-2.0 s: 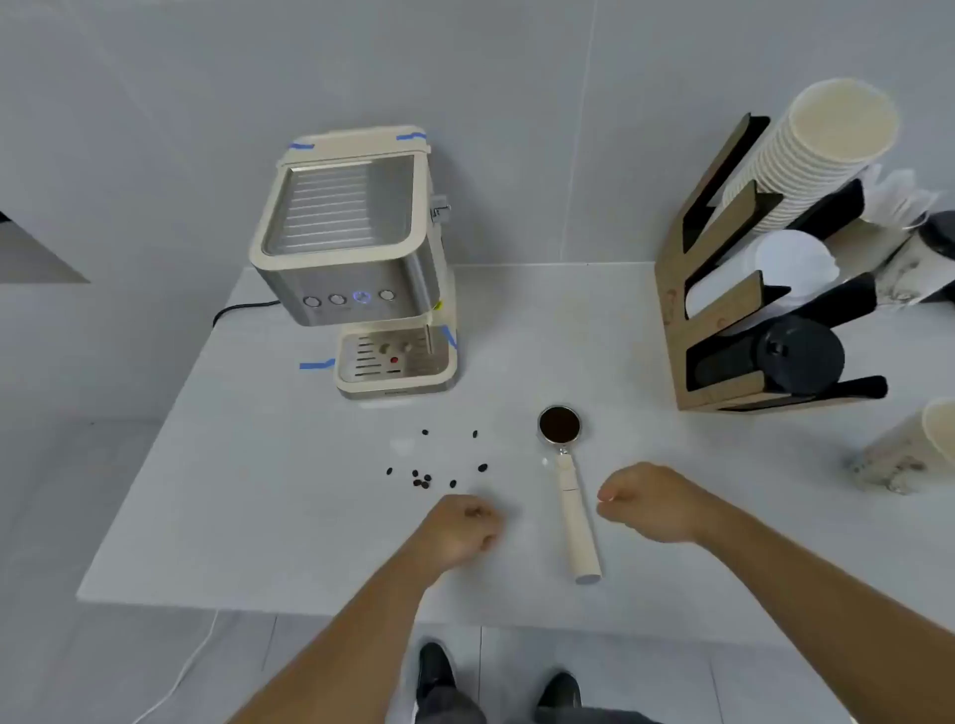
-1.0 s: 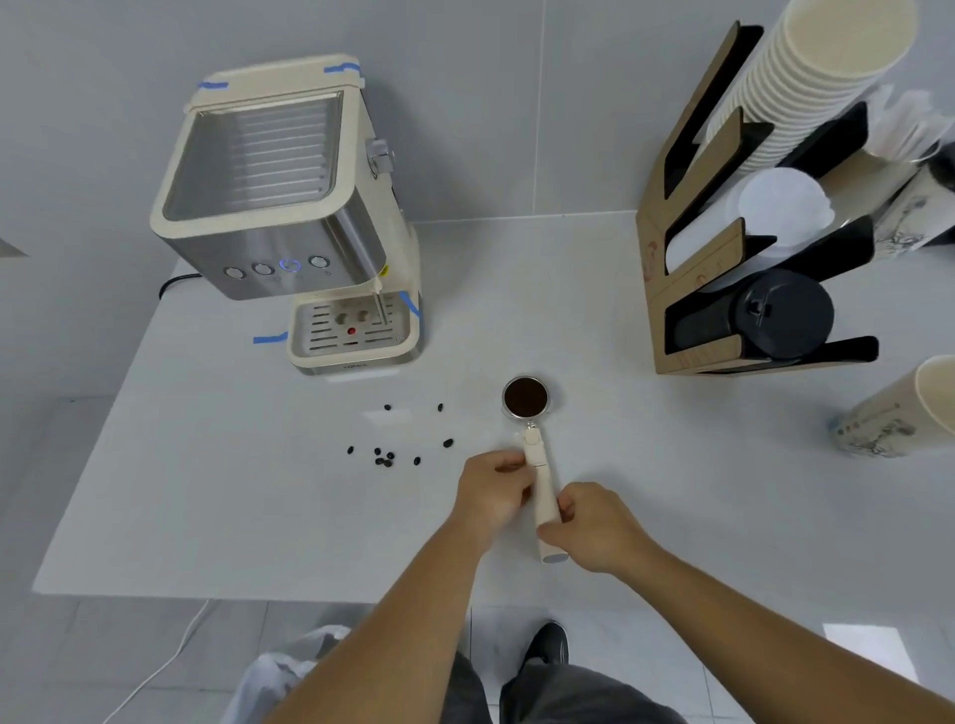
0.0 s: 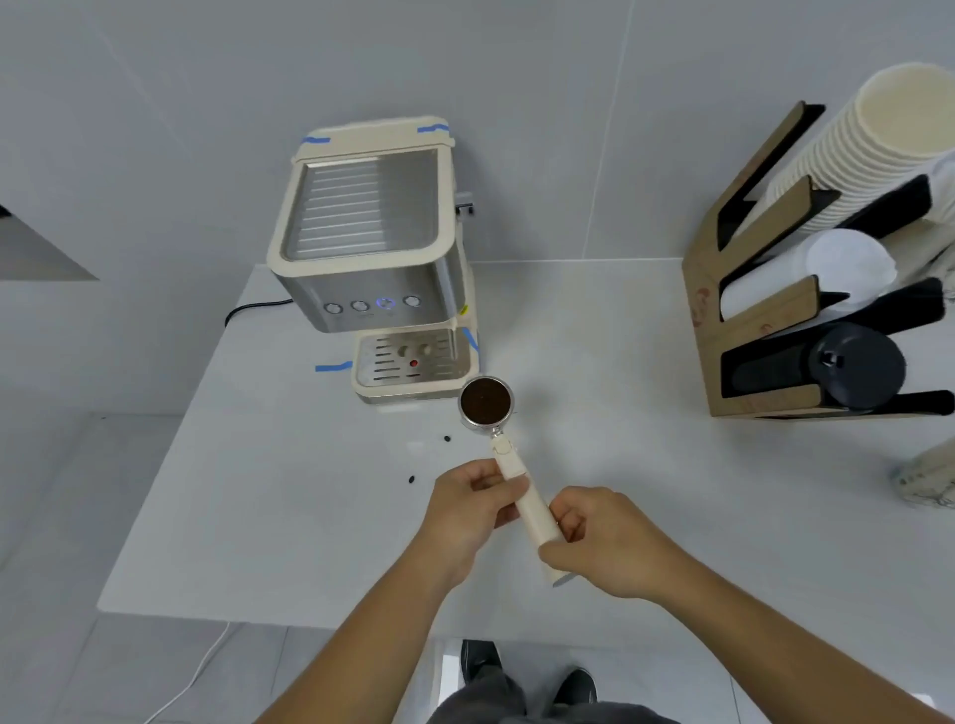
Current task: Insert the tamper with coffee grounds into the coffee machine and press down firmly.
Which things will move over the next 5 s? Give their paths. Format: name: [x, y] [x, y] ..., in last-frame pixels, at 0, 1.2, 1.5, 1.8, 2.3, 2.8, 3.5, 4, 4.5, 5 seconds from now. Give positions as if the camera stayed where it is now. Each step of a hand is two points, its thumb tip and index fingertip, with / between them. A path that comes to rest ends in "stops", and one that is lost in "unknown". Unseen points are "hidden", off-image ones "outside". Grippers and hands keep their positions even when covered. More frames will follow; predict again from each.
cream-handled portafilter with coffee grounds: [513, 470] [394, 446] [387, 417] [379, 395] [383, 378] [361, 369] [327, 357] [322, 354] [316, 352] [362, 367]
left hand: [526, 482]/[524, 473] [282, 315]/[293, 293] [349, 235]/[356, 232] [383, 224]/[394, 181] stops
right hand: [541, 553]/[546, 535] [392, 522]/[394, 483] [379, 484]/[386, 453] [364, 450]/[369, 419] [360, 431]/[366, 402] [329, 407]/[337, 375] [280, 370]/[313, 348] [274, 363]/[309, 349] [271, 360]/[305, 343] [328, 392]/[343, 366]

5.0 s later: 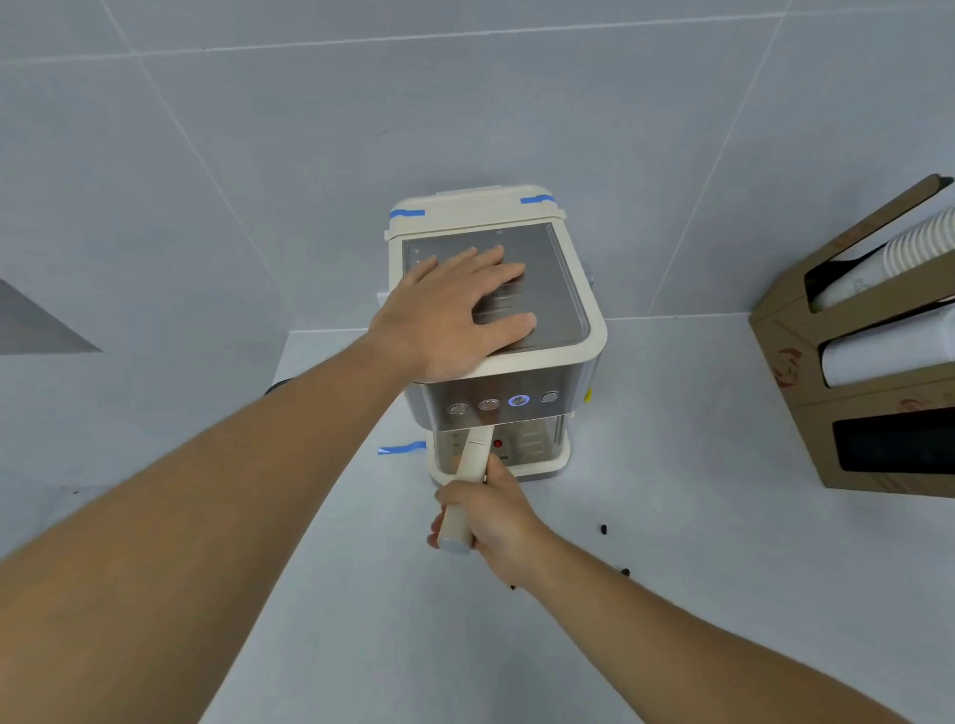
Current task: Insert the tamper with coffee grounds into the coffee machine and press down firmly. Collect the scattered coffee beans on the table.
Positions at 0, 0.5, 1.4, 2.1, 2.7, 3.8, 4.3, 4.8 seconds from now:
cream-handled portafilter with coffee grounds: [472, 464] [502, 463] [509, 463] stops
left hand: [530, 313]/[520, 261] [528, 318]/[525, 264] [530, 317]/[523, 264] [514, 402]/[525, 383] [469, 631]/[489, 627] [483, 683]/[502, 685] [476, 692]/[496, 691] [472, 675]/[503, 681]
right hand: [438, 499]/[445, 461] [482, 507]/[473, 465] [490, 502]/[490, 487] [616, 468]/[591, 462] [677, 524]/[651, 522] [587, 591]/[554, 574] [579, 588]/[570, 597] [608, 595]/[597, 594]

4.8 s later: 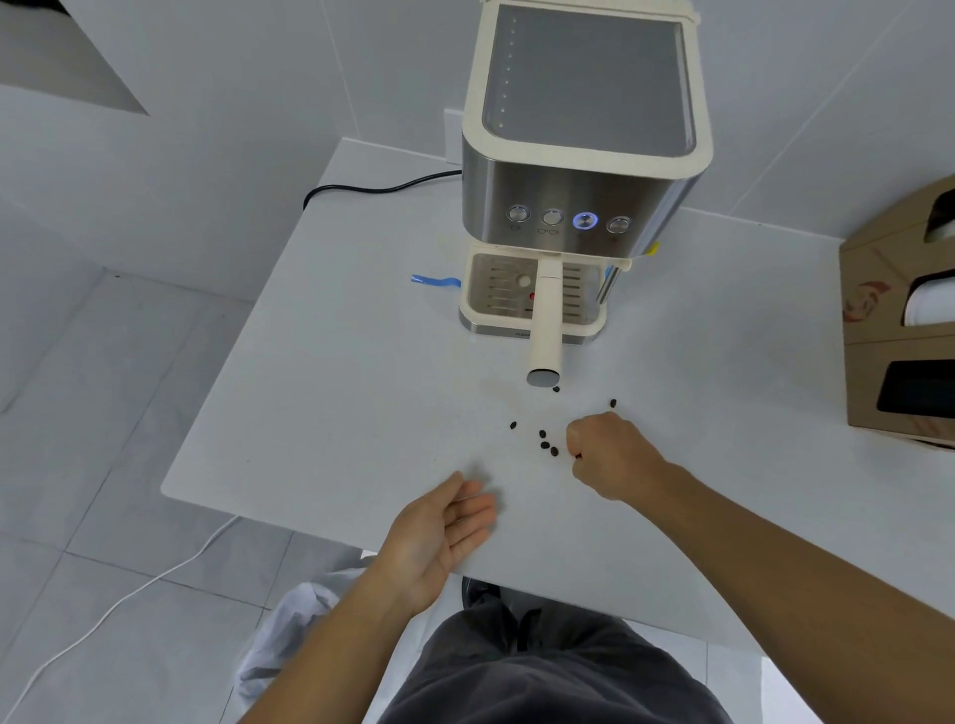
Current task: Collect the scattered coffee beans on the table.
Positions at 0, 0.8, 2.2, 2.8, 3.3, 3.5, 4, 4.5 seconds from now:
bunch of dark coffee beans: [548, 443] [548, 443] [481, 509] [466, 519] [468, 516] [473, 515] [508, 500] [532, 488]
left hand: [460, 478]/[485, 492] [483, 462]/[517, 485] [467, 465]/[512, 477] [451, 474]/[495, 484] [452, 471]/[499, 483] [456, 468]/[504, 483] [492, 451]/[541, 471] [522, 445]/[573, 471]
right hand: [599, 456]/[587, 456] [601, 471]/[592, 473] [574, 451]/[556, 439] [552, 451]/[543, 445] [575, 461]/[563, 466] [569, 462]/[553, 460] [561, 472]/[550, 464] [565, 491]/[530, 466]

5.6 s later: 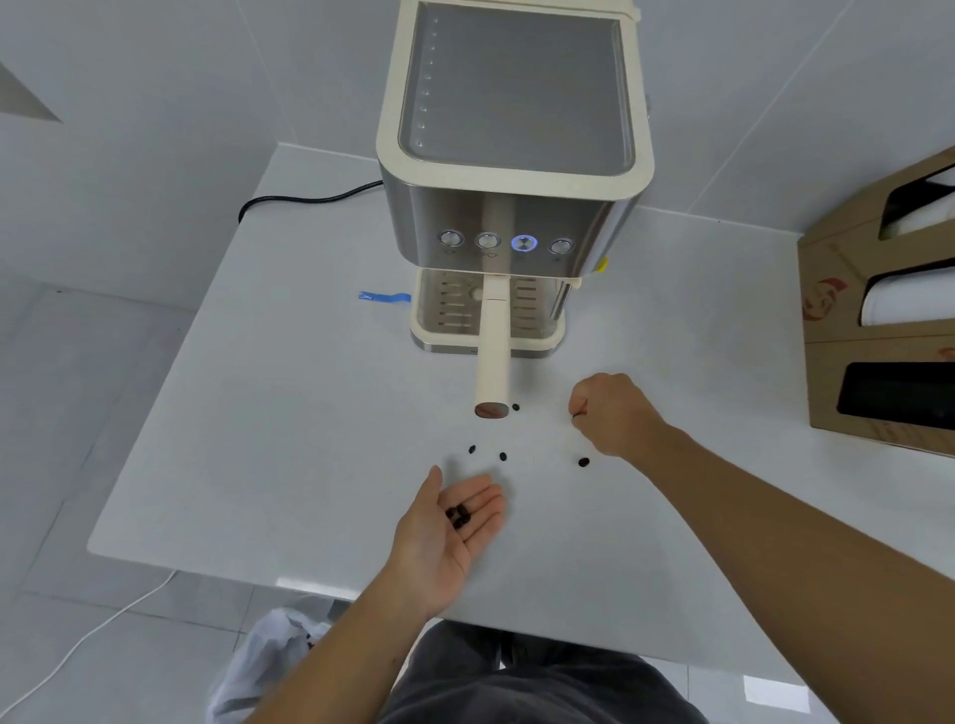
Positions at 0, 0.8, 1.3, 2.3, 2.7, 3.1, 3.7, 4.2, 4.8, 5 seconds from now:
bunch of dark coffee beans: [458, 515] [457, 512] [470, 507] [429, 528] [428, 534] [430, 535] [432, 542] [429, 541] [417, 542] [414, 543]
left hand: [441, 471]/[492, 490] [441, 464]/[493, 486] [451, 461]/[510, 480] [405, 479]/[463, 497] [404, 484]/[461, 502] [408, 487]/[462, 505] [407, 492]/[463, 508] [405, 491]/[461, 508] [392, 494]/[449, 509] [389, 495]/[446, 509]
right hand: [588, 415]/[580, 420] [569, 422]/[559, 428] [494, 496]/[489, 483] [522, 407]/[523, 415] [525, 415]/[527, 418] [526, 451]/[509, 444] [516, 456]/[502, 461] [494, 461]/[478, 450] [490, 460]/[482, 467] [497, 461]/[492, 476]

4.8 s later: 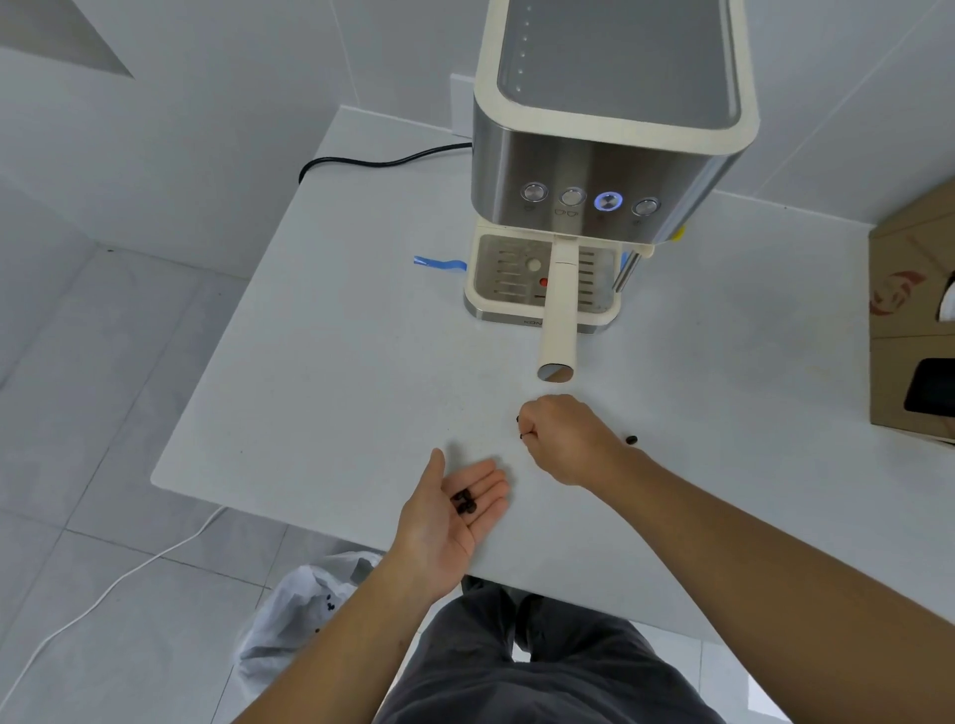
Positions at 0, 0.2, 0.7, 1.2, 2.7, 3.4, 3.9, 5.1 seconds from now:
bunch of dark coffee beans: [464, 502] [461, 502] [459, 501] [477, 492] [452, 497] [463, 492] [487, 488] [509, 487]
left hand: [442, 454]/[496, 473] [439, 454]/[493, 473] [437, 454]/[493, 472] [452, 447]/[513, 465] [427, 450]/[484, 466] [440, 446]/[495, 466] [459, 443]/[521, 467] [493, 437]/[544, 466]
right hand: [536, 430]/[527, 437] [544, 432]/[538, 446] [548, 444]/[542, 454] [502, 464]/[498, 468] [530, 418]/[523, 430] [527, 460]/[518, 459] [518, 490]/[473, 474] [643, 440]/[637, 448]

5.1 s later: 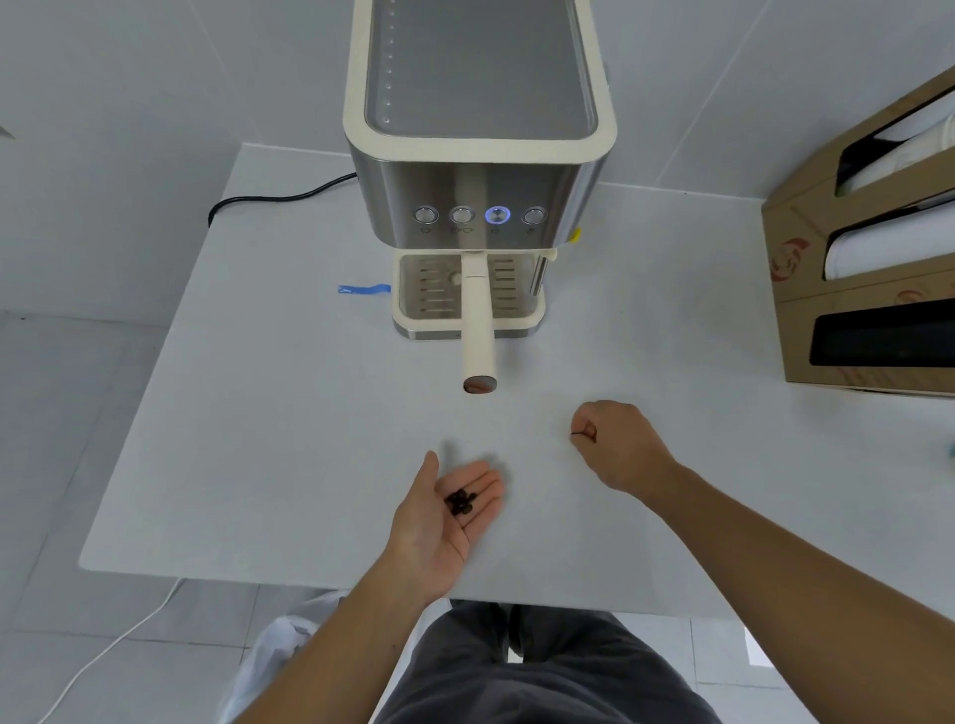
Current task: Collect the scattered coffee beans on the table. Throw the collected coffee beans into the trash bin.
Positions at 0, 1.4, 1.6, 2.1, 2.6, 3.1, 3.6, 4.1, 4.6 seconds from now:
bunch of dark coffee beans: [460, 502] outside outside outside outside outside outside outside outside
single dark coffee bean: [576, 434] [430, 589] [337, 667] outside outside outside outside outside [305, 700]
left hand: [437, 455]/[491, 474] [269, 712]/[345, 665] outside outside outside outside outside outside outside/[293, 719]
right hand: [584, 432]/[580, 441] [445, 578]/[436, 588] [362, 649]/[350, 660] outside outside outside outside [282, 711]/[274, 722] [317, 691]/[310, 698]

